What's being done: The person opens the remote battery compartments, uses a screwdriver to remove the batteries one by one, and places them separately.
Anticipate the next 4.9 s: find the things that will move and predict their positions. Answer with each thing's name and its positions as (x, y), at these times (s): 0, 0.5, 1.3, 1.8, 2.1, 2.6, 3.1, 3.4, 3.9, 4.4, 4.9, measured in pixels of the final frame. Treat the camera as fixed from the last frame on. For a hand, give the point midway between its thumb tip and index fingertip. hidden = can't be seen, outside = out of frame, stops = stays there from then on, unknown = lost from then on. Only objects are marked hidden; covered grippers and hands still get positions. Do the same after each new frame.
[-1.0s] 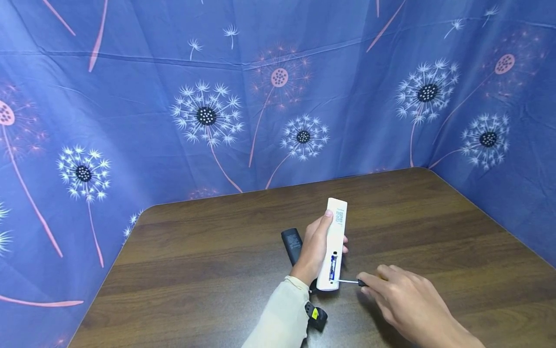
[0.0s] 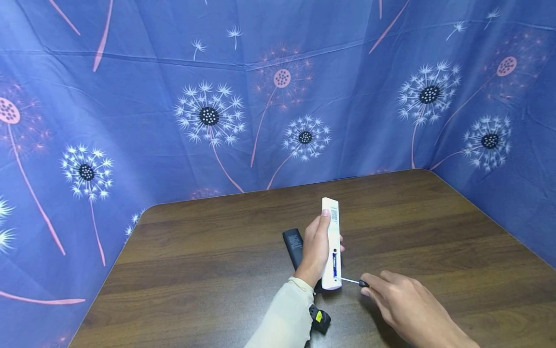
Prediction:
yellow-handled screwdriver: (369, 285) (370, 285) (377, 279) (376, 285) (374, 286) (375, 286) (375, 286) (379, 285) (386, 284) (390, 287) (392, 285)
blue and silver battery: (335, 265) (335, 264) (338, 264) (337, 266) (338, 266) (339, 267) (338, 266) (338, 264) (346, 266) (354, 269) (350, 255)
right hand: (368, 291) (368, 293) (376, 283) (374, 291) (373, 291) (373, 292) (373, 291) (377, 289) (388, 290) (393, 294) (393, 293)

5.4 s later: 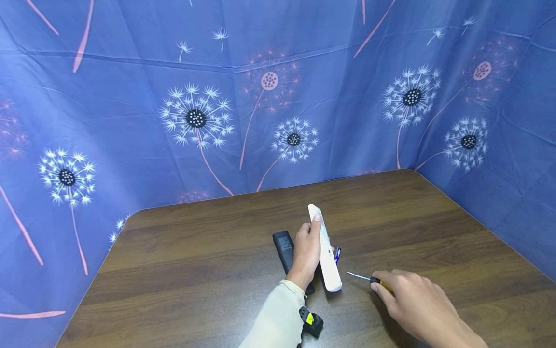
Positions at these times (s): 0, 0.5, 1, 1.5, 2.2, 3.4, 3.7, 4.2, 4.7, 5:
yellow-handled screwdriver: (381, 283) (377, 276) (368, 273) (363, 271) (360, 269) stops
right hand: (379, 288) (374, 280) (365, 275) (360, 272) (357, 272) (355, 269) (353, 269) (354, 271) stops

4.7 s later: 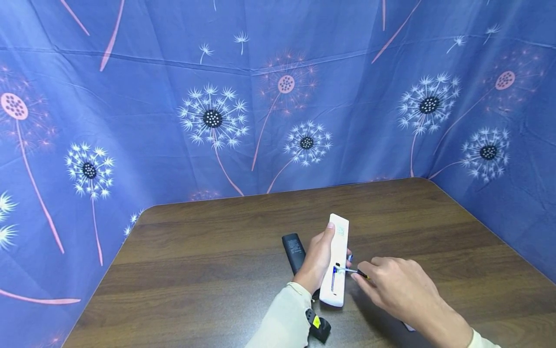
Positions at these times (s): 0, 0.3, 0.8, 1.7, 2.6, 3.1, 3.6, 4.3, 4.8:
yellow-handled screwdriver: (368, 276) (369, 278) (370, 279) (372, 280) (377, 281) (380, 283) (382, 284) stops
blue and silver battery: (334, 278) (334, 279) (334, 280) (334, 281) (336, 281) (338, 282) (340, 282) (345, 282) (348, 280)
right hand: (366, 280) (366, 281) (368, 283) (370, 283) (373, 284) (374, 286) (377, 287) (381, 290) (381, 290)

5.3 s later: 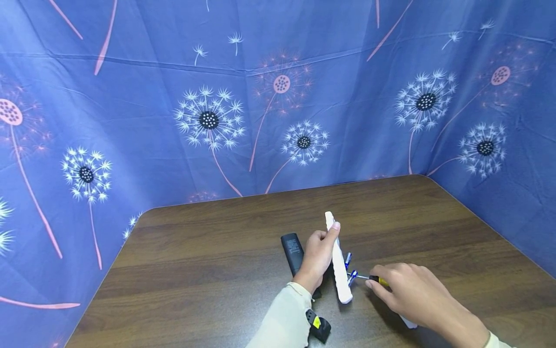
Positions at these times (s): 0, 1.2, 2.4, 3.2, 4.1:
yellow-handled screwdriver: (381, 280) (382, 283) (393, 284) (391, 286) (391, 301)
left hand: (343, 234) (341, 232) (335, 227) stops
right hand: (378, 286) (379, 291) (391, 291) (390, 291) (389, 298)

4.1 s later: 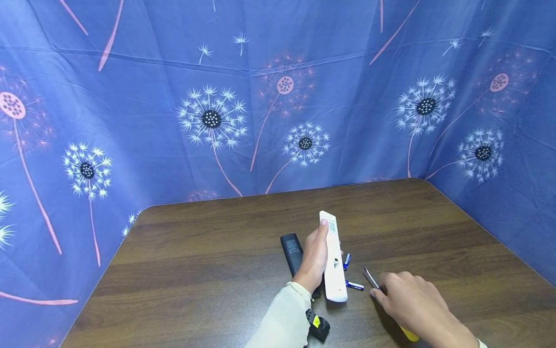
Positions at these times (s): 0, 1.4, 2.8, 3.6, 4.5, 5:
white remote control: (333, 256) (335, 256) (336, 253) (351, 251) (370, 249) (378, 245)
yellow-handled screwdriver: (390, 302) (383, 312) stops
left hand: (334, 225) (337, 230) (337, 226) (350, 232) (353, 235) (354, 236)
right hand: (388, 299) (362, 260) (338, 263) (358, 259) (376, 252) (384, 247)

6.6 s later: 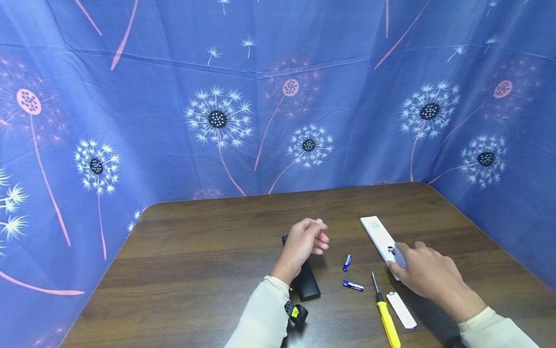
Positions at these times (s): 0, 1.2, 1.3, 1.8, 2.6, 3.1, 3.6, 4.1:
black remote control: (301, 268) (301, 268) (301, 268) (301, 268) (296, 265) (299, 262) (303, 255) (303, 248)
left hand: (330, 226) (299, 233) (298, 234) (297, 234) (295, 234) (294, 238) (296, 235) (302, 236)
right hand: (402, 258) (331, 270) (327, 275) (314, 289) (308, 291) (311, 285) (312, 272) (311, 265)

